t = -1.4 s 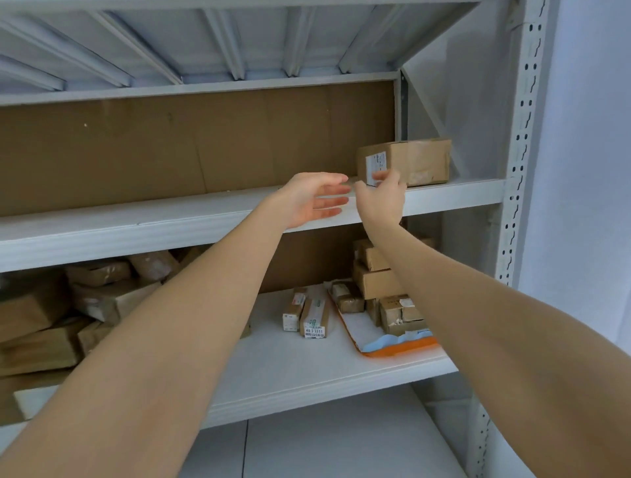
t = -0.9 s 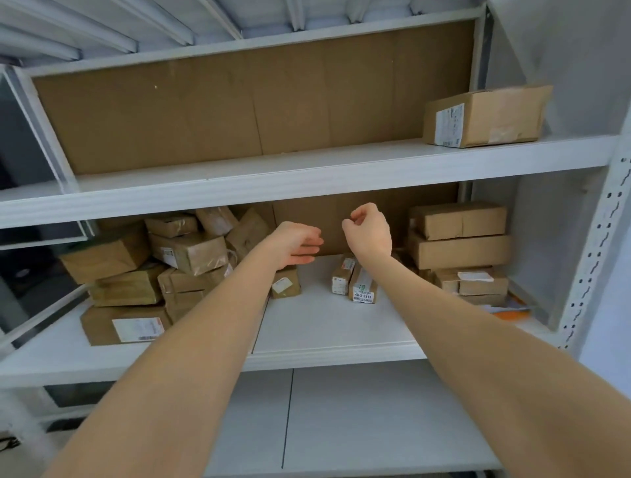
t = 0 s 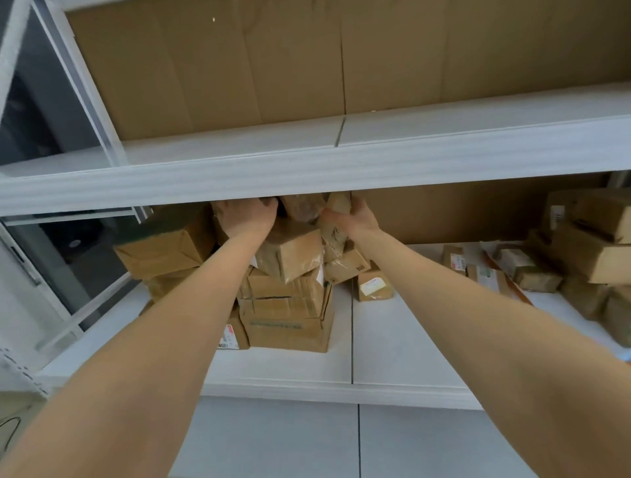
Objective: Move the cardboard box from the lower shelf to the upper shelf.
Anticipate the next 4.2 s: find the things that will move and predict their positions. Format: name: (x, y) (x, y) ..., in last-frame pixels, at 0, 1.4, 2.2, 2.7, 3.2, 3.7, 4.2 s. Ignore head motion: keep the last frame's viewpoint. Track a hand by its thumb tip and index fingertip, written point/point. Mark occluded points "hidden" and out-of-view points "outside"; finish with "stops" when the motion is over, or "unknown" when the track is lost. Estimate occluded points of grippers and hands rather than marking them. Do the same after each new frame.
green patterned cardboard box: (168, 241) (168, 241) (182, 247) (187, 242) (184, 254) (199, 274) (281, 305)
left hand: (273, 195)/(247, 181) (276, 192)/(270, 187) (147, 176)/(152, 188) unknown
right hand: (318, 206)/(351, 194) (282, 187)/(311, 179) (172, 206)/(204, 215) (172, 224)/(206, 222) (169, 249)/(173, 242) (156, 294)/(204, 286) (267, 341)/(290, 329)

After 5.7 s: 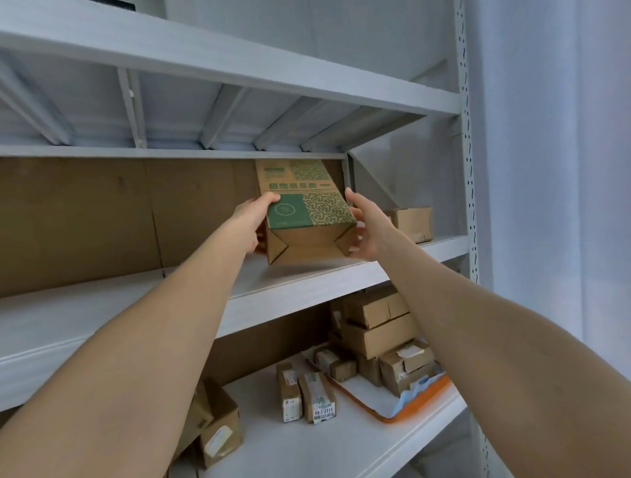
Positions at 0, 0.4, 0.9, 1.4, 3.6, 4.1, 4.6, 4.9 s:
green patterned cardboard box: (306, 212) (323, 228) (350, 237) (361, 237) (256, 266) stops
small flat box with blue mark: (24, 409) (24, 409) (24, 409) (24, 409) (24, 409) outside outside outside
left hand: (283, 195)/(277, 205) (311, 208)/(302, 222) (339, 217)/(332, 230) (351, 228)/(341, 232) (18, 380)/outside unknown
right hand: (342, 196)/(335, 216) (344, 206)/(357, 215) (371, 208)/(381, 217) (367, 220)/(385, 220) (79, 376)/(149, 339) (81, 391)/(110, 379) (128, 371)/(127, 370) (147, 367)/(141, 369)

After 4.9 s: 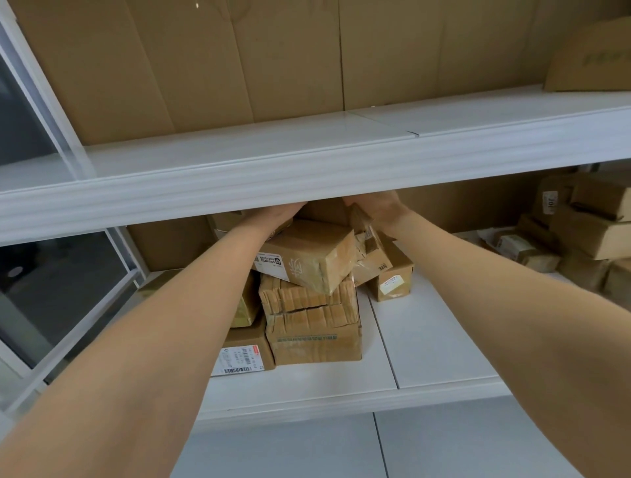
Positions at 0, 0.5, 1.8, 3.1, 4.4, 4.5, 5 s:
long dented brown box: (325, 210) (369, 209) (456, 321) (454, 328) stops
long taped box with side label: (308, 254) (308, 254) (308, 254) (304, 259) (507, 241) (521, 248) (527, 279)
small flat box with blue mark: (229, 223) (230, 222) (259, 221) (267, 220) (410, 215) (422, 234) (410, 318)
left hand: (306, 192)/(299, 201) (291, 214)/(290, 218) (460, 312)/(445, 300) (274, 199)/(247, 211) (400, 201)/(383, 218) (409, 221)/(403, 241) (405, 309)/(400, 314)
right hand: (353, 204)/(352, 203) (410, 190)/(420, 184) (488, 312)/(488, 321) (325, 226)/(347, 244) (536, 218)/(541, 243) (563, 234)/(569, 261) (571, 280)/(569, 301)

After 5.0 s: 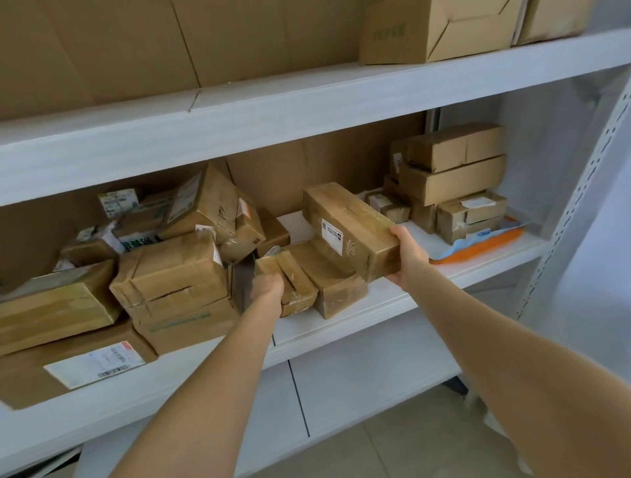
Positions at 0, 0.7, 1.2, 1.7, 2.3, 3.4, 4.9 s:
long taped box with side label: (352, 230) (337, 230) (369, 250) (446, 185) outside (366, 34) (378, 33)
small flat box with blue mark: (287, 282) (287, 243) (311, 254) (367, 190) outside (310, 65) (312, 63)
left hand: (273, 275)/(274, 280) (278, 250)/(271, 243) (305, 264)/(304, 243) (361, 201)/(371, 179) outside (334, 16)/(285, 47) (294, 98)/(285, 81)
right hand: (386, 225)/(394, 242) (368, 244)/(372, 249) (399, 321)/(388, 292) (472, 280)/(447, 228) outside outside/(415, 8) (342, 88)/(359, 59)

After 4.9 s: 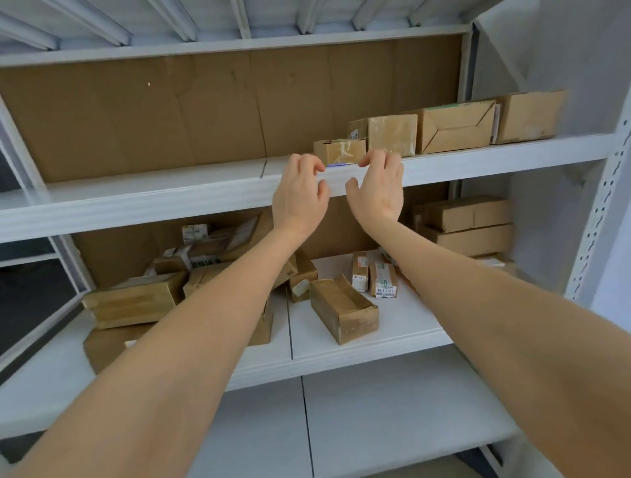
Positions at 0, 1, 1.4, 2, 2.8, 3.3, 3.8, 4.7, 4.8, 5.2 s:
box with white shipping label and diamond sticker: (251, 235) (251, 235) (251, 235) (260, 246) (255, 243) (258, 240) (277, 229) (371, 259) (379, 262) (417, 240)
taped box with orange-edged label: (287, 268) (287, 268) (287, 268) (287, 268) (277, 269) (278, 270) (312, 237) (432, 264) (445, 264) (500, 238)
left hand: (321, 176)/(318, 167) (234, 248)/(221, 241) (230, 235)/(225, 246) (248, 230)/(244, 232) (240, 221)/(244, 230) (245, 221)/(246, 228) (260, 208)/(268, 218) (368, 271)/(346, 261) (375, 283)/(355, 267) (399, 269)/(383, 237)
right hand: (353, 171)/(365, 156) (271, 247)/(305, 244) (245, 230)/(281, 235) (262, 227)/(268, 241) (274, 248)/(287, 260) (272, 259)/(290, 261) (316, 238)/(325, 243) (454, 295)/(448, 282) (469, 301)/(459, 286) (533, 286)/(509, 257)

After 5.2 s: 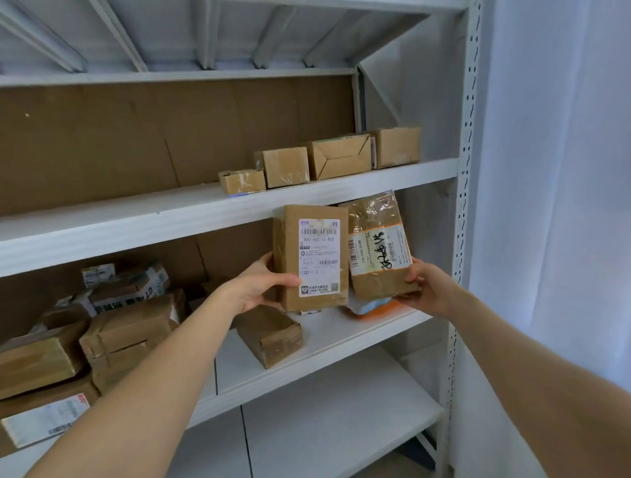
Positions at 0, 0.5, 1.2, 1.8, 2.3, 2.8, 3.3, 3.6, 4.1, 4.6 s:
box with white shipping label and diamond sticker: (312, 256) (288, 134) (123, 143) (112, 183) stops
taped box with orange-edged label: (379, 246) (372, 121) (219, 115) (189, 168) (196, 182) (198, 182) stops
small narrow brown box with white sticker: (218, 302) (218, 302) (218, 302) (218, 302) (218, 302) (218, 302) (218, 302) (218, 302) (218, 302) (215, 286)
left hand: (301, 284)/(288, 256) (266, 152)/(268, 154) (99, 114)/(103, 144) (77, 155)/(82, 177) (109, 153)/(98, 170) (94, 135)/(74, 149) (161, 154)/(159, 144) (226, 240)/(223, 232) (245, 311)/(234, 313) (225, 289)/(223, 301)
right hand: (406, 283)/(391, 261) (396, 155)/(389, 152) (230, 91)/(247, 109) (189, 126)/(205, 149) (160, 160)/(196, 154) (182, 163)/(196, 153) (200, 168)/(208, 150) (239, 227)/(245, 212) (257, 304)/(284, 297) (225, 297)/(245, 276)

